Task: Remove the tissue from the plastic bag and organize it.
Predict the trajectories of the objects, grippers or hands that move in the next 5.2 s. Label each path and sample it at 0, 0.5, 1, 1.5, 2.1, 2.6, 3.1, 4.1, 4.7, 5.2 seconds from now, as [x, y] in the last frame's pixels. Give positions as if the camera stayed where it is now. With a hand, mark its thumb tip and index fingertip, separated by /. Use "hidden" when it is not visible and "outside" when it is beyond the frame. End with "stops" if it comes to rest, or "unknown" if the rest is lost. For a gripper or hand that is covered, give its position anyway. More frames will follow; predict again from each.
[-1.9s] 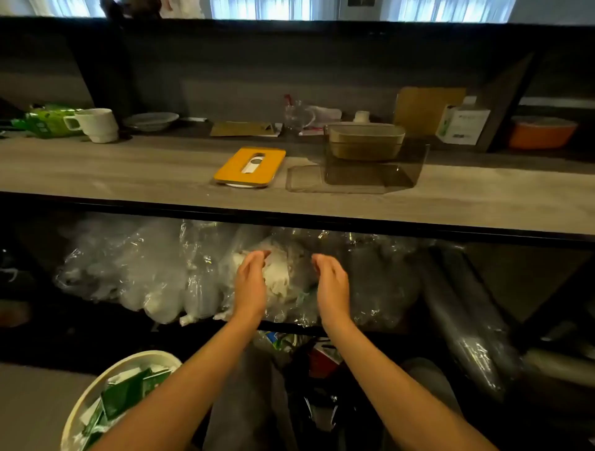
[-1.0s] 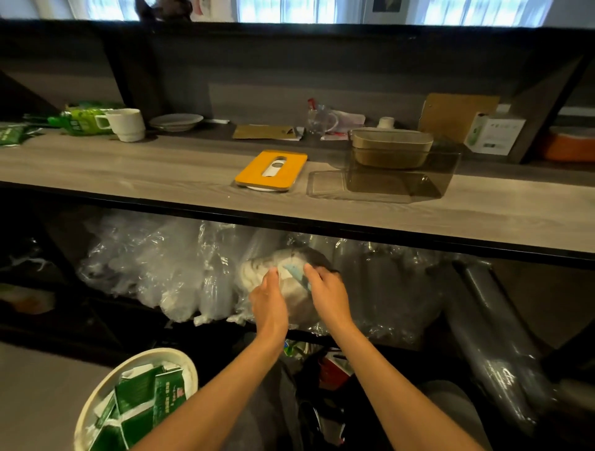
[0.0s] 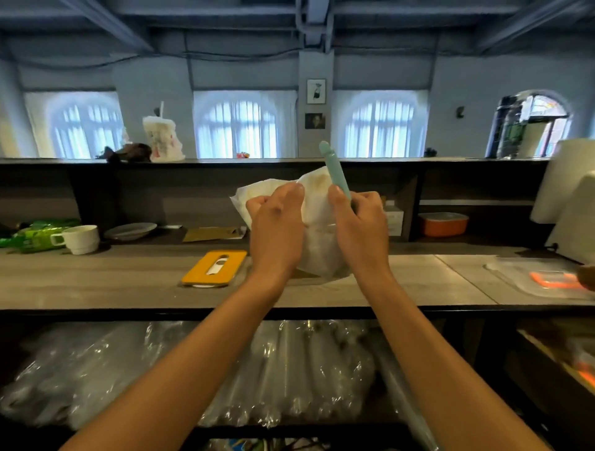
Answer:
clear plastic bag of tissues: [303, 221] [393, 229] [386, 232] [378, 229] [380, 232] [379, 232] [390, 232] [391, 235] [389, 238] [389, 241]
teal bag clip: [336, 173] [421, 195] [390, 220] [391, 232] [385, 236] [384, 233] [426, 238] [430, 249] hidden hidden
left hand: [293, 184]/[306, 187] [389, 200]/[390, 206] [382, 230]/[374, 222] [376, 230]/[381, 234] [366, 231]/[373, 245] [362, 234]/[372, 239] [377, 239]/[377, 239] [378, 239]/[378, 246] [387, 238]/[379, 225] [377, 236]/[378, 240]
right hand: [334, 185]/[329, 205] [414, 208]/[410, 220] [386, 240]/[387, 230] [383, 244]/[383, 236] [381, 249]/[379, 242] [388, 242]/[388, 239] [439, 238]/[435, 242] [428, 262]/[438, 249] [400, 238]/[402, 240] [401, 225]/[396, 235]

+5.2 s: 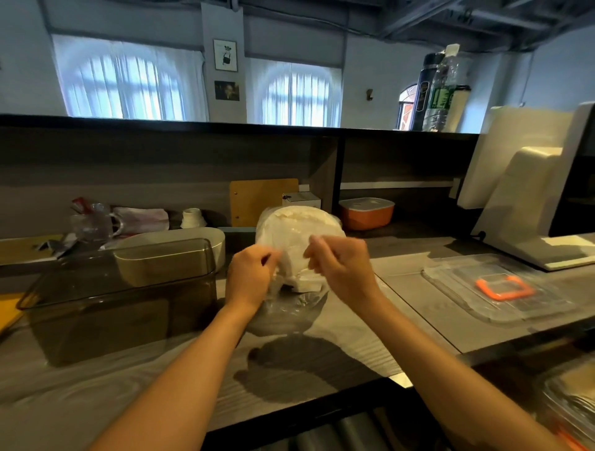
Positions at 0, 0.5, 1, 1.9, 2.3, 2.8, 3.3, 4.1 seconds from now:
clear plastic bag of tissues: [296, 260] [309, 232] [305, 242] [290, 244] [282, 248] [285, 248] [273, 247] [285, 258]
bunch of white tissues: hidden hidden hidden hidden [305, 258] [307, 263] [306, 229] [282, 259]
left hand: [279, 249]/[281, 254] [297, 197]/[299, 192] [282, 225]/[280, 241] [264, 241]/[280, 239] [264, 237]/[273, 231] [257, 238]/[281, 240] [257, 238]/[271, 240] [292, 245]/[280, 239]
right hand: [313, 234]/[305, 252] [329, 194]/[314, 201] [318, 244]/[305, 246] [299, 244]/[310, 258] [321, 219]/[320, 237] [291, 266]/[303, 252] [316, 190]/[319, 196] [305, 219]/[308, 232]

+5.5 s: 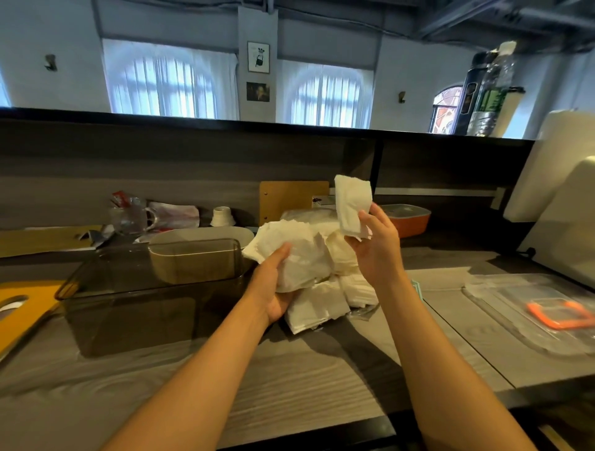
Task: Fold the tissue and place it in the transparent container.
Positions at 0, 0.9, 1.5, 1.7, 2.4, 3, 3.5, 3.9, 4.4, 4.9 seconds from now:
bunch of white tissues: [293, 254] [299, 254] [306, 256] [305, 254] [301, 244] [292, 250] [299, 254] [305, 260] [298, 251] [307, 257]
left hand: [292, 244]/[302, 246] [279, 243]/[283, 245] [301, 248]/[295, 244] [293, 250]/[287, 244] [283, 241]/[298, 235] [283, 244]/[288, 242] [301, 253]/[293, 248] [284, 233]/[300, 240] [308, 255]/[295, 243] [301, 242]/[297, 238]
right hand: [356, 211]/[354, 200] [326, 250]/[338, 246] [323, 240]/[330, 235] [341, 232]/[347, 229] [331, 244]/[328, 240] [303, 249]/[306, 233] [358, 218]/[356, 216] [334, 231]/[327, 227] [355, 217]/[347, 226] [333, 236]/[328, 232]

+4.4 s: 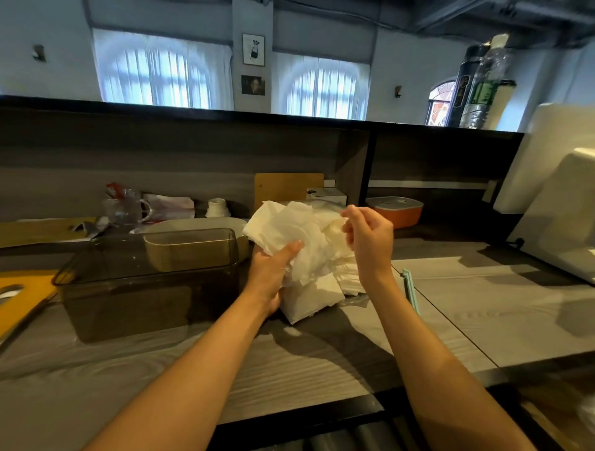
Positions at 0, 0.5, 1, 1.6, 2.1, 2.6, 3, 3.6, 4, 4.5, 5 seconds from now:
bunch of white tissues: [293, 240] [301, 245] [301, 244] [295, 244] [298, 244] [299, 245] [309, 253] [307, 252] [292, 243] [277, 238] [290, 241]
left hand: [302, 243]/[289, 232] [295, 231]/[291, 227] [301, 249]/[286, 235] [277, 225]/[292, 233] [273, 223]/[296, 228] [306, 231]/[292, 223] [315, 245]/[304, 233] [304, 230]/[302, 230] [279, 230]/[280, 231] [269, 224]/[277, 227] [272, 230]/[288, 230]
right hand: [349, 206]/[341, 215] [326, 225]/[322, 222] [323, 220]/[321, 228] [331, 229]/[327, 201] [342, 203]/[334, 200] [318, 228]/[311, 233] [314, 222]/[319, 242] [317, 223]/[317, 226] [338, 231]/[341, 221] [308, 249]/[311, 222] [357, 223]/[354, 210]

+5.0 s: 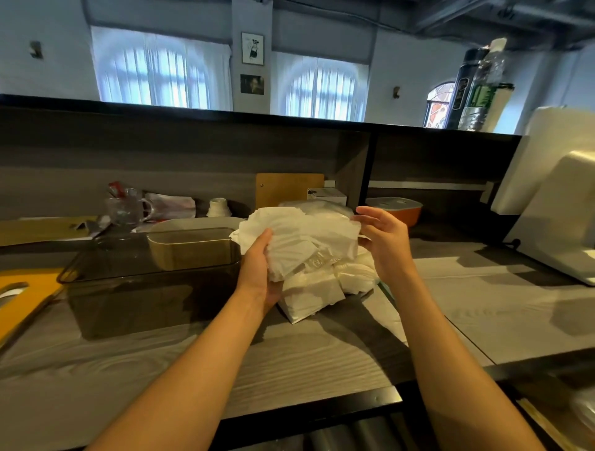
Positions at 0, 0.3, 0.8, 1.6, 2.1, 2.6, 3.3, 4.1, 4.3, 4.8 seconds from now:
bunch of white tissues: [292, 241] [289, 244] [304, 239] [303, 250] [305, 248] [298, 253] [304, 244] [305, 243] [291, 243] [287, 238]
left hand: [275, 230]/[289, 230] [289, 233]/[290, 233] [301, 242]/[294, 233] [299, 241]/[292, 234] [267, 228]/[295, 229] [285, 237]/[296, 239] [313, 259]/[299, 235] [302, 266]/[295, 236] [298, 254]/[284, 234] [296, 244]/[279, 232]
right hand: [358, 223]/[355, 211] [365, 204]/[357, 202] [335, 221]/[338, 211] [331, 236]/[330, 234] [319, 195]/[316, 190] [297, 243]/[306, 211] [307, 241]/[313, 246] [341, 219]/[340, 224] [347, 212]/[345, 212] [303, 236]/[304, 232]

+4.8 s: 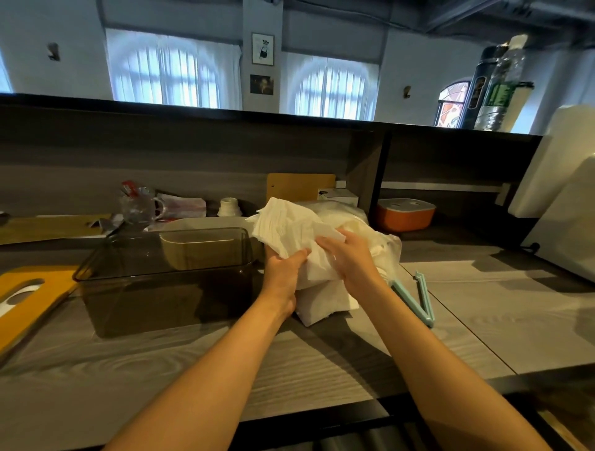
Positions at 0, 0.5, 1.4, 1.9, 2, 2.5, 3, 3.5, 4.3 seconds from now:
bunch of white tissues: [299, 239] [306, 247] [321, 253] [304, 250] [305, 250] [305, 246] [295, 243] [301, 242] [306, 240]
left hand: [309, 245]/[291, 233] [299, 236]/[296, 232] [333, 253]/[322, 240] [310, 242]/[304, 240] [299, 229]/[300, 236] [309, 240]/[292, 231] [289, 226]/[278, 224] [285, 231]/[291, 234] [278, 229]/[297, 232]
right hand: [316, 237]/[316, 233] [323, 224]/[327, 212] [337, 218]/[340, 225] [367, 202]/[370, 195] [339, 212]/[340, 201] [329, 227]/[327, 237] [297, 247]/[303, 234] [308, 239]/[318, 222] [321, 226]/[324, 219]

